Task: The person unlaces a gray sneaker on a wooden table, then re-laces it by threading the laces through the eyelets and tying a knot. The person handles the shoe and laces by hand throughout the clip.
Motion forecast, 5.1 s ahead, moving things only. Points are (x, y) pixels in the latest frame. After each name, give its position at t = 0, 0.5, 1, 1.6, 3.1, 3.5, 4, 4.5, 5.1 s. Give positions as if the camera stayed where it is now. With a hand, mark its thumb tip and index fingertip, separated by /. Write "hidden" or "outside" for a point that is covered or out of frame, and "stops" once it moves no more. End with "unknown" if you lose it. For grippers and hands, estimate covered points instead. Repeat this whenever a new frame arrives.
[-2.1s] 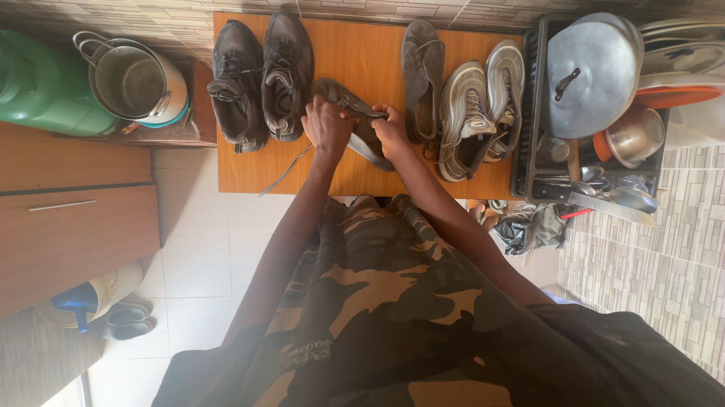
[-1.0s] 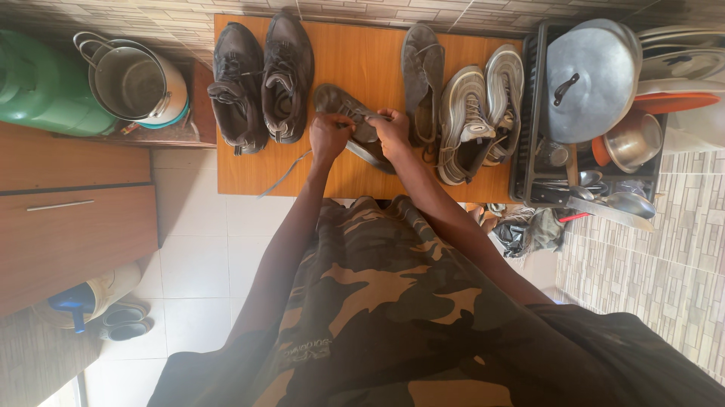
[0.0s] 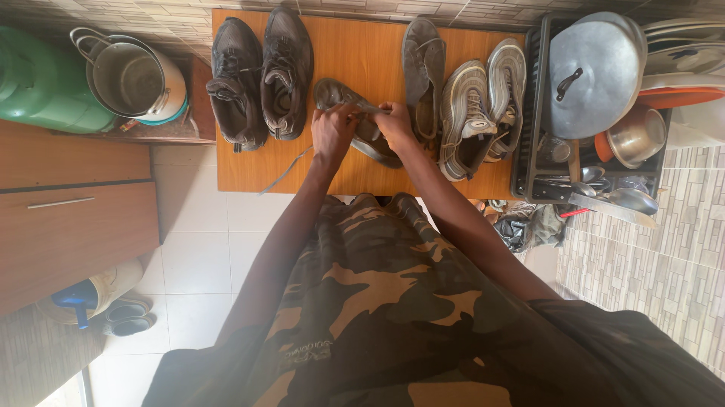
right hand: (367, 115)/(377, 111) (367, 115)/(375, 109) (367, 115)/(380, 109) (364, 114)/(382, 90) (365, 112)/(368, 121) (362, 111)/(371, 123) stops

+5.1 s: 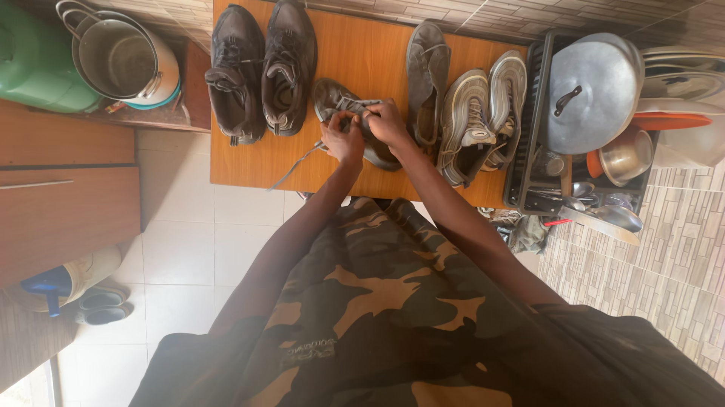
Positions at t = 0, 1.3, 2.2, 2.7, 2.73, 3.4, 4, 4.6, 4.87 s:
right hand: (368, 114)/(374, 120) (362, 112)/(373, 123) (371, 108)/(367, 106) (370, 109)/(367, 108) (370, 109)/(367, 108) (368, 110)/(364, 108) stops

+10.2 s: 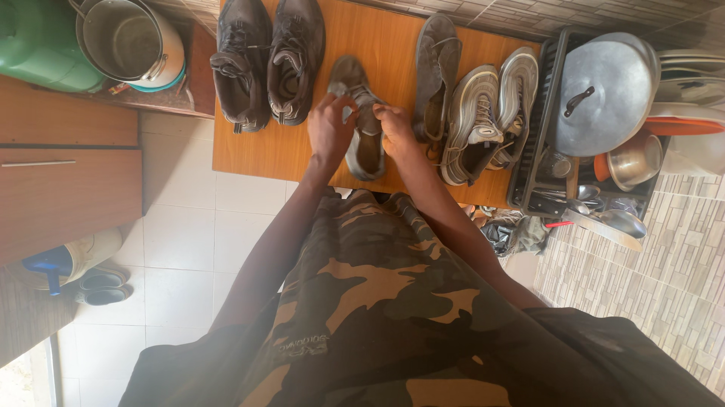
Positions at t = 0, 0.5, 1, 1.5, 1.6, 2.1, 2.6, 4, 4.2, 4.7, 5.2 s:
gray shoelace: (353, 95) (363, 89) (363, 89) (362, 96) (364, 96) (375, 91) stops
left hand: (355, 114)/(353, 107) (363, 121)/(360, 140) (354, 109)/(348, 109) (350, 109)/(346, 106) (351, 110)/(345, 106) (384, 114)/(364, 106) (386, 110)/(364, 97) stops
right hand: (376, 110)/(373, 107) (373, 104)/(372, 100) (364, 121)/(365, 125) (368, 102)/(370, 94) (371, 102)/(374, 97) (382, 95)/(382, 94) stops

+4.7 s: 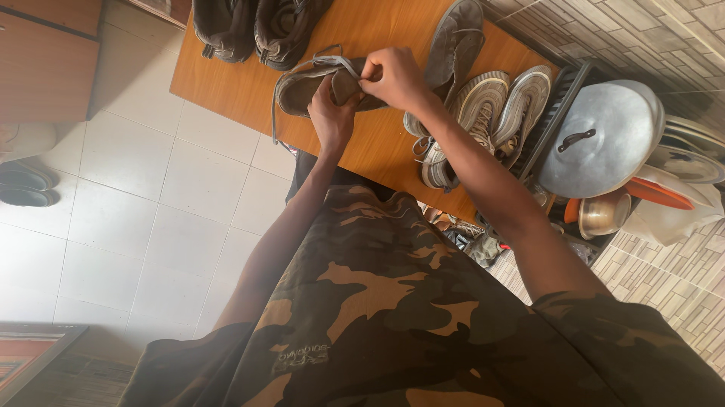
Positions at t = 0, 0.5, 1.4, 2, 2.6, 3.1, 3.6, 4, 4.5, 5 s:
gray suede sneaker: (338, 89) (338, 90) (335, 91) (337, 94) (339, 94) (347, 99) (337, 91) (330, 80) (334, 84) (326, 76)
gray shoelace: (356, 74) (356, 74) (356, 77) (357, 82) (359, 82) (361, 91) (348, 81) (355, 84) (384, 93) (397, 118)
left hand: (362, 93)/(344, 79) (360, 94)/(342, 79) (358, 94)/(341, 81) (354, 99)/(343, 91) (356, 99)/(344, 88) (354, 95)/(347, 91) (334, 91)/(334, 85) (318, 81)/(322, 78) (322, 112)/(317, 70) (301, 86)/(312, 53)
right hand: (363, 82)/(369, 81) (363, 83)/(366, 78) (367, 84)/(362, 83) (368, 95)/(366, 90) (369, 93)/(369, 89) (370, 108)/(370, 104) (355, 97)/(362, 98) (386, 103)/(383, 102) (470, 104)/(478, 97) (556, 185)/(585, 163)

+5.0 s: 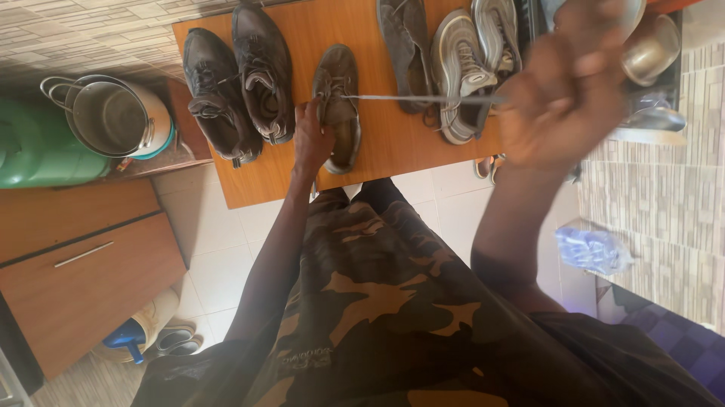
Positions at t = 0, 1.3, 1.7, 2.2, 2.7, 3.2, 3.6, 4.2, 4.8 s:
gray suede sneaker: (338, 107) (335, 108) (336, 109) (336, 109) (335, 114) (328, 114) stops
gray shoelace: (413, 98) (348, 108) (350, 123) (342, 116) (324, 121) (328, 104) (332, 104) (334, 106) (415, 74)
left hand: (323, 127)/(318, 98) (342, 122)/(318, 104) (349, 135)/(349, 115) (331, 122)/(335, 119) (311, 108)/(316, 109) (334, 108)/(332, 103) (337, 109)/(334, 107) (335, 123)/(319, 100) (320, 125)/(311, 99)
right hand: (584, 61)/(599, 26) (357, 120)/(367, 116) (364, 139)/(356, 134) (360, 122)/(358, 110) (350, 113)/(351, 103) (352, 104)/(350, 98) (348, 106)/(345, 101) (348, 90)/(349, 93) outside

